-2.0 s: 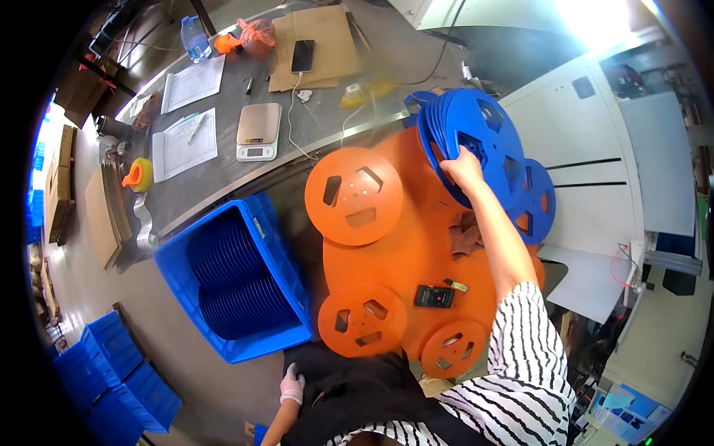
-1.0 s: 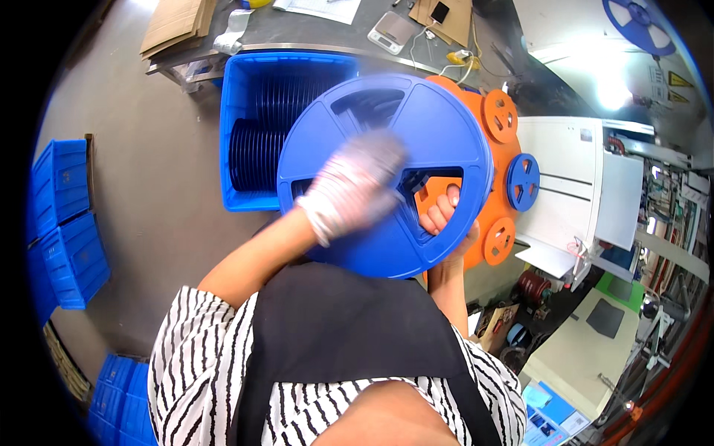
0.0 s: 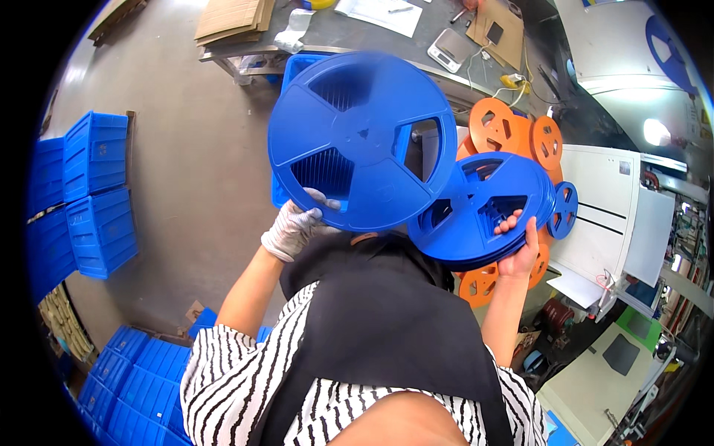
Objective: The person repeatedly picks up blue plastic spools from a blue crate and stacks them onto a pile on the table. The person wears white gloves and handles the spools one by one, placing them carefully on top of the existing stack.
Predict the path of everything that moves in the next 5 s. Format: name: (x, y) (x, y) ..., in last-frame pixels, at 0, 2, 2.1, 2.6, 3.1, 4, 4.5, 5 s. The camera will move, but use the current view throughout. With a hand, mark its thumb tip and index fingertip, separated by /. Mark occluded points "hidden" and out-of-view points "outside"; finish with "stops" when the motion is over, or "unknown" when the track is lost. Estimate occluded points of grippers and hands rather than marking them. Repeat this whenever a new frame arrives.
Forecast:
stack of blue plastic spools: (482, 210) (478, 208) (478, 208) (479, 206) (485, 208) (470, 216) (470, 220) (473, 200)
blue plastic spool: hidden (478, 202) (479, 202) (471, 198) (402, 136) (280, 120) (295, 120) hidden
left hand: (319, 212)/(321, 196) (388, 198)/(409, 195) (387, 197)/(407, 194) (381, 203)/(387, 197) (347, 200)/(349, 198) (284, 166)/(284, 158) (292, 155)/(291, 149) (364, 175)/(379, 155)
right hand: (534, 219)/(518, 212) (559, 267)/(539, 258) (560, 266)/(540, 257) (561, 261)/(536, 248) (546, 224)/(516, 210) (526, 233)/(502, 224) (523, 240)/(499, 232) (546, 258)/(525, 243)

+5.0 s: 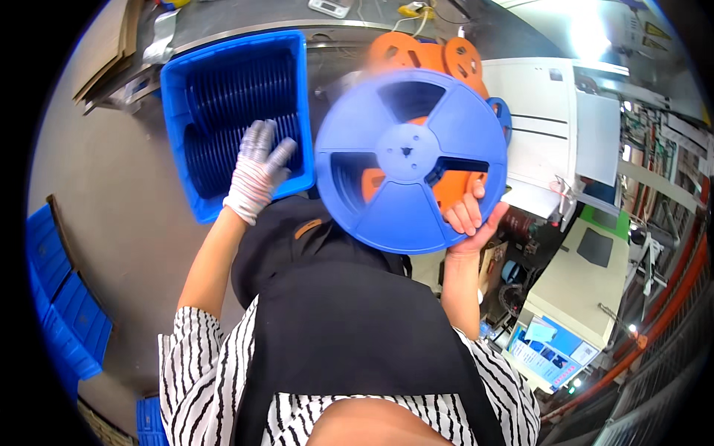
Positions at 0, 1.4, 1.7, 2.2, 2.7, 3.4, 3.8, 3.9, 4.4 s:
stack of blue plastic spools: (409, 159) (405, 171) (407, 180) (413, 183) (411, 166) (433, 169) (401, 161) (403, 165) (404, 170)
blue plastic spool: (407, 156) (191, 148) (180, 134) (192, 131) hidden hidden hidden hidden hidden
blue plastic spool: hidden hidden hidden hidden (408, 161) (293, 124) (214, 143) (195, 148) (185, 132)
left hand: (278, 166)/(287, 140) (217, 197)/(210, 184) (192, 173)/(191, 164) (207, 166)/(182, 146) (316, 186)/(336, 178) (275, 219)/(266, 211) (237, 204)/(232, 194) (219, 201)/(216, 191) (195, 175)/(193, 164)
right hand: (508, 205)/(481, 194) (473, 176)/(441, 171) (474, 185)/(443, 180) (483, 197)/(451, 188) (516, 209)/(493, 197) (468, 167)/(448, 157) (457, 168)/(436, 159) (452, 169)/(431, 162) (452, 173)/(431, 167)

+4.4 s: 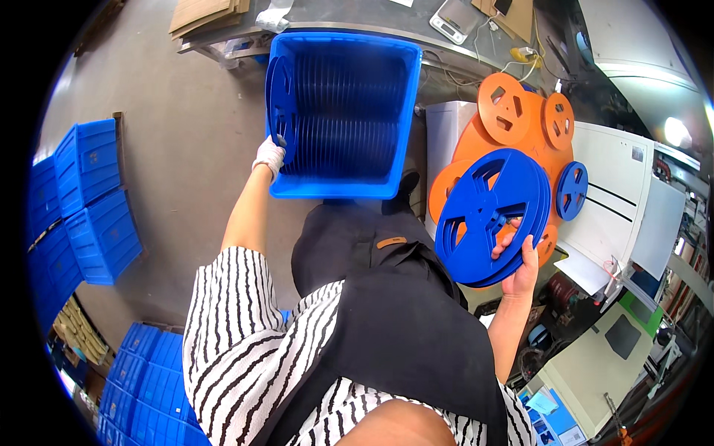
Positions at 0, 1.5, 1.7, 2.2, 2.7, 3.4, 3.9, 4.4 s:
blue plastic spool: hidden (409, 142) (390, 147) (283, 131) (273, 109) hidden hidden hidden
blue plastic spool: hidden (518, 196) (503, 190) (478, 203) (480, 210) (462, 173) (453, 170) (414, 145)
left hand: (281, 152)/(282, 141) (358, 226)/(349, 218) (342, 233)/(331, 226) (293, 190)/(289, 175) (270, 142)/(274, 141) (372, 196)/(385, 182) (373, 236)/(378, 231) (297, 155)/(320, 192)
right hand: (533, 233)/(516, 220) (565, 222)/(538, 192) (554, 218)/(531, 194) (528, 212)/(498, 209) (525, 221)/(498, 220) (543, 218)/(524, 225) (558, 198)/(535, 206) (545, 214)/(522, 193)

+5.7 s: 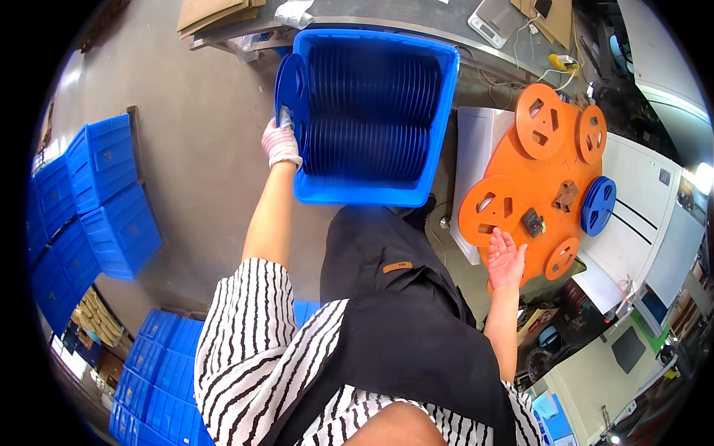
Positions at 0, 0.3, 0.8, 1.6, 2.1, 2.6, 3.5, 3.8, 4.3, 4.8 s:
blue plastic spool: hidden hidden hidden (597, 198) (598, 203) (567, 230) (425, 216) (432, 192) (410, 163) (171, 157)
blue plastic spool: hidden hidden hidden hidden hidden hidden hidden hidden (422, 167) (429, 151)
left hand: (286, 107)/(287, 121) (290, 95)/(294, 110) (335, 217)/(319, 209) (397, 243)/(395, 233) (398, 243)/(394, 234) (399, 236)/(394, 228) (382, 207)/(373, 180) (398, 195)/(387, 159) (376, 190)/(353, 150) (172, 173)/(221, 150)
right hand: (525, 243)/(504, 234) (520, 239)/(498, 232) (511, 244)/(490, 240) (552, 215)/(562, 219) (575, 210)/(582, 209) (583, 271)/(578, 266) (512, 222)/(487, 228) (517, 198)/(496, 206) (490, 213)/(458, 204) (518, 236)/(487, 202)

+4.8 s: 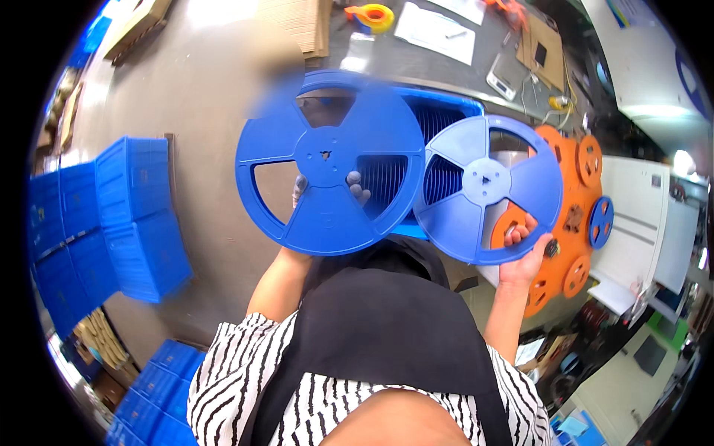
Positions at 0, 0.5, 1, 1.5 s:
blue plastic spool: (328, 158) (290, 169) (277, 161) (290, 168)
blue plastic spool: (486, 184) (482, 171) (476, 169) (482, 176)
left hand: (305, 176)/(351, 167) (270, 195)/(309, 173) (264, 179)/(294, 154) (280, 182)/(307, 162)

